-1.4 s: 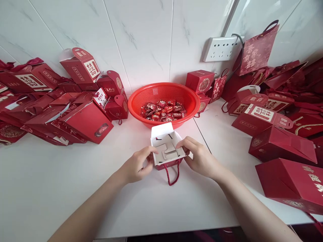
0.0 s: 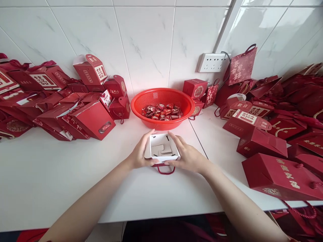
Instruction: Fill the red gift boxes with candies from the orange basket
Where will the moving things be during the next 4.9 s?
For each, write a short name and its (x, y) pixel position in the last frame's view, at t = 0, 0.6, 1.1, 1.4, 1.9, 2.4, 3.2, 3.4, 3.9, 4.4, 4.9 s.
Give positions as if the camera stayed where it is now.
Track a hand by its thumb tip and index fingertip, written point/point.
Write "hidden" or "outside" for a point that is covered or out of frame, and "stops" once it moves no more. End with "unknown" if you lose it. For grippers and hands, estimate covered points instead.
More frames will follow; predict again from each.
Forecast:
large red candy packet: hidden hidden hidden hidden hidden (153, 114) (169, 121) (169, 130) (162, 154) stops
right hand: (166, 164)/(168, 131) (168, 111)/(169, 109) (164, 109)/(165, 107) (164, 108)/(165, 105) (160, 110)/(164, 107) (159, 116)/(148, 108) (171, 123)/(157, 109) (173, 128)/(160, 122) (174, 124)/(171, 125) (171, 124)/(170, 125) (164, 129)/(165, 129)

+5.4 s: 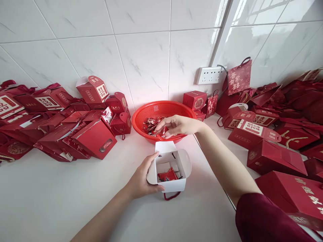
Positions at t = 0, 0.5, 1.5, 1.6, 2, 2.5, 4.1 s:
small red wrapped candy: (164, 130) (190, 123) (179, 144) (171, 161) (164, 167) stops
right hand: (167, 137)/(157, 132) (194, 128)/(188, 121) (183, 147)/(174, 140) (181, 147)/(172, 139) (184, 128)/(179, 128) (159, 141)/(155, 142) unknown

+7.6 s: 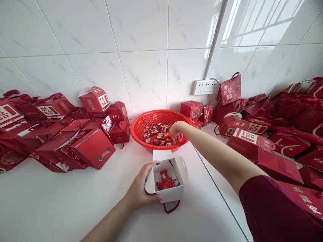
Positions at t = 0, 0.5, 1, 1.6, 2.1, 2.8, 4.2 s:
red and yellow wrapped candy: hidden hidden hidden hidden hidden (168, 135) (174, 143)
left hand: (163, 199)/(156, 162) (163, 199)/(156, 162) (163, 200)/(157, 162) (164, 199)/(157, 162) (163, 199)/(157, 162) (165, 198)/(157, 162) (166, 205)/(158, 162)
right hand: (170, 138)/(170, 135) (164, 132)/(164, 129) (165, 133)/(166, 131) (174, 148)/(168, 140) (165, 145)/(165, 142) (166, 135)/(166, 138) (176, 145)/(169, 144)

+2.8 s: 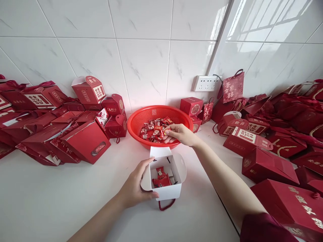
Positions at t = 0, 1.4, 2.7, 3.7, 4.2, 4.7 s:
red and yellow wrapped candy: (166, 131) (172, 139) hidden hidden hidden hidden
left hand: (160, 196)/(153, 159) (161, 203)/(154, 159) (159, 200)/(153, 165) (153, 190)/(157, 176) (158, 195)/(161, 179) (158, 195)/(160, 182)
right hand: (164, 132)/(164, 135) (175, 142)/(168, 141) (172, 174)/(171, 170) (154, 162)/(147, 165) (162, 164)/(148, 164) (169, 170)/(162, 164)

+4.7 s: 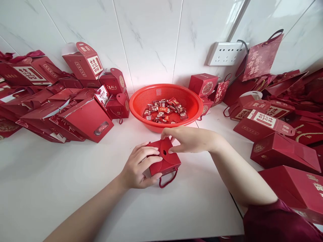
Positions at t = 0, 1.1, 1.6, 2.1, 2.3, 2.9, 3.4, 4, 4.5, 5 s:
small red gift box with cord handle: (163, 159) (163, 157) (137, 142) (109, 82) (112, 90) (109, 92) (109, 92) (109, 92) (107, 77) (112, 83)
left hand: (160, 173)/(162, 161) (159, 175)/(165, 152) (136, 155)/(133, 132) (112, 82)/(100, 70) (122, 92)/(111, 84) (125, 115)/(117, 101) (125, 118)/(123, 107) (122, 96)/(99, 78) (109, 78)/(89, 66) (119, 86)/(103, 75)
right hand: (172, 150)/(165, 144) (177, 140)/(172, 135) (163, 130)/(166, 128) (163, 127)/(166, 128) (160, 127)/(166, 128) (162, 127)/(165, 127) (162, 128)/(166, 129) (162, 128)/(165, 128) (160, 127)/(163, 126) (161, 127)/(163, 126)

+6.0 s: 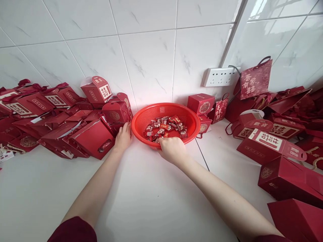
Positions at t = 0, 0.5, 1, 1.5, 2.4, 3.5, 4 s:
red gift box with gold lettering and cord handle: (298, 221) (298, 221) (298, 221) (258, 196) (158, 180) (159, 184) (154, 183)
left hand: (132, 133)/(132, 123) (138, 139)/(139, 133) (141, 141)/(140, 133) (142, 142)/(141, 135) (150, 193)/(157, 173) (148, 197)/(161, 191) (137, 182)/(135, 176)
right hand: (160, 147)/(163, 147) (156, 147)/(161, 145) (216, 157)/(214, 143) (273, 196)/(278, 192) (176, 194)/(168, 198) (172, 233)/(168, 187) (178, 199)/(174, 200)

